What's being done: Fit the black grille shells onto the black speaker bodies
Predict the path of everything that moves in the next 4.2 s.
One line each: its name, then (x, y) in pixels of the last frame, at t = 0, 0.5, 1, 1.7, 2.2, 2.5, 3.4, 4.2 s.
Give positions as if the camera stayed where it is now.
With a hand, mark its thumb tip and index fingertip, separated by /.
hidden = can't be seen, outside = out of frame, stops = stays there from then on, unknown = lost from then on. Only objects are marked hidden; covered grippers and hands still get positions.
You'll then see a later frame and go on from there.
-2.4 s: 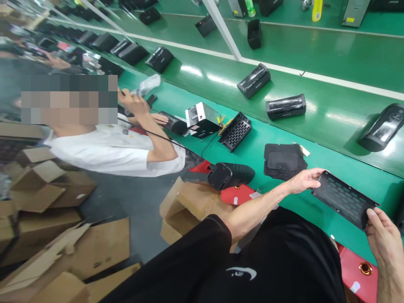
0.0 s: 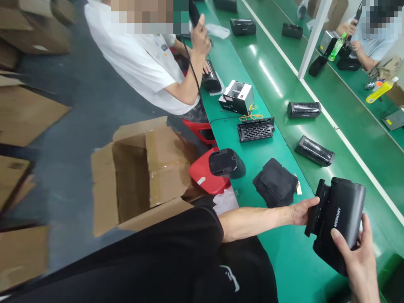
black grille shell: (315, 209) (304, 245) (319, 227) (326, 264) (341, 293) (318, 271) (315, 283) (315, 256)
black speaker body: (341, 221) (331, 229) (336, 229) (345, 262) (353, 271) (328, 265) (328, 275) (323, 253)
left hand: (321, 199)/(328, 212) (323, 216)/(331, 228) (332, 214)/(336, 212) (338, 227)/(352, 206) unknown
right hand: (332, 230)/(361, 217) (319, 235)/(356, 224) (314, 249)/(362, 252) (346, 296)/(370, 286) (321, 268)/(362, 268) (318, 281)/(349, 261) (322, 300)/(345, 291) (329, 265)/(342, 265)

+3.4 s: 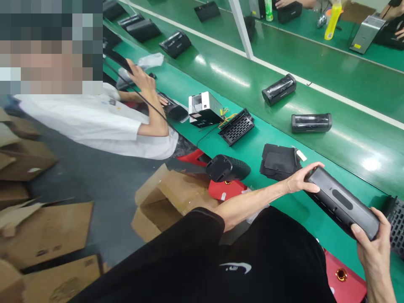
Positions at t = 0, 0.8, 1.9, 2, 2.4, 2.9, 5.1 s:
black grille shell: (333, 212) (337, 195) (339, 169) (338, 167) (396, 150) stops
black speaker body: (343, 202) (343, 189) (340, 167) (340, 166) (393, 152) stops
left hand: (321, 191)/(326, 166) (340, 171)/(336, 170) (325, 158)/(327, 158) (321, 160)/(324, 160) (278, 168)/(280, 167) (271, 169)/(272, 166) (327, 192)/(325, 193)
right hand: (352, 223)/(372, 208) (354, 198)/(367, 193) (343, 186)/(352, 172) (344, 185)/(352, 172) unknown

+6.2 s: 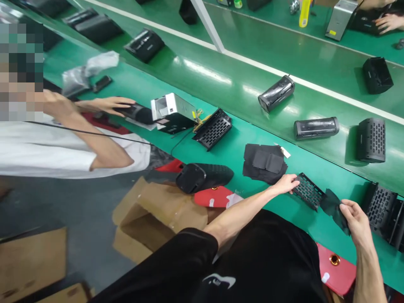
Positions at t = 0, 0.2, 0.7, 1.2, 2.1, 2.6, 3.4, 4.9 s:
black grille shell: (309, 191) (312, 198) (310, 196) (306, 197) (318, 202) (316, 201) (312, 199) (312, 195)
black mesh cloth: (335, 209) (322, 205) (309, 197) (306, 198) (317, 204) (315, 202) (311, 200) (312, 196)
left hand: (301, 183)/(297, 186) (304, 184)/(300, 176) (299, 189)/(298, 188) (299, 181)/(298, 179) (304, 181)/(299, 183) (302, 180)/(298, 181) (304, 180)/(300, 179) (303, 178)/(299, 176)
right hand: (339, 204)/(339, 202) (332, 198)/(329, 201) (315, 200)/(318, 207) (321, 196)/(325, 199) (333, 204)/(334, 202) (332, 204)/(333, 202) (327, 198)/(328, 198) (328, 204)/(330, 206)

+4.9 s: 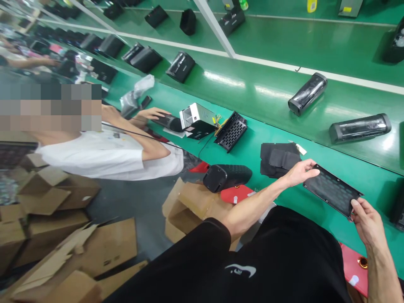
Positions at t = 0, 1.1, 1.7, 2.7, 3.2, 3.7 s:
black grille shell: (333, 190) (335, 189) (335, 188) (335, 190) (318, 174) (301, 157)
black speaker body: (360, 129) (360, 129) (360, 129) (360, 129) (360, 129) (357, 108)
black mesh cloth: (332, 191) (334, 190) (335, 189) (335, 191) (318, 174) (301, 158)
left hand: (321, 172)/(317, 170) (318, 175)/(317, 167) (318, 175)/(317, 166) (310, 159)/(318, 170) unknown
right hand: (351, 200)/(354, 202) (355, 202)/(358, 202) (350, 201)/(356, 199) (362, 195)/(359, 194) (377, 138)/(371, 143) (367, 104)/(372, 106)

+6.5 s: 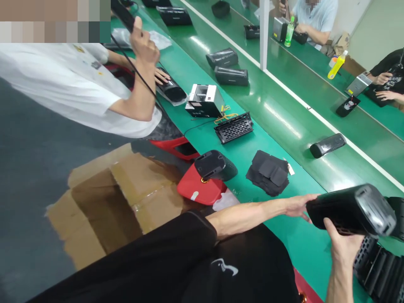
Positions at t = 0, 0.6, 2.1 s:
black grille shell: (341, 226) (323, 222) (309, 223)
black speaker body: (350, 210) (331, 213) (308, 225)
left hand: (318, 194)/(323, 192) (311, 202)/(318, 174) (311, 197)/(307, 192)
right hand: (324, 217)/(358, 208) (336, 238)/(363, 222) (331, 227)/(327, 225)

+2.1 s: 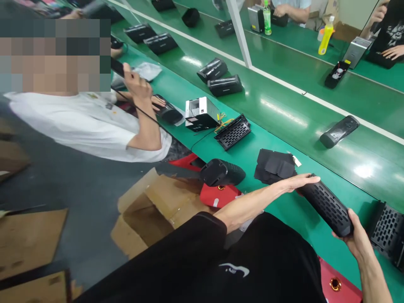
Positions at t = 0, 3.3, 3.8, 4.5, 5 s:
black grille shell: (327, 207) hidden (393, 170) stops
black speaker body: (324, 210) hidden (388, 171) stops
black grille shell: (386, 227) (386, 227) (386, 227) (386, 227) (355, 204)
black mesh cloth: hidden hidden (366, 243) (360, 248) (348, 249)
small stack of black mesh cloths: (279, 165) (264, 168) (283, 165) (283, 163) (261, 158)
left hand: (320, 183)/(317, 178) (272, 162)/(268, 159) (274, 165)/(272, 160) (286, 173)/(287, 171) (299, 178)/(298, 178)

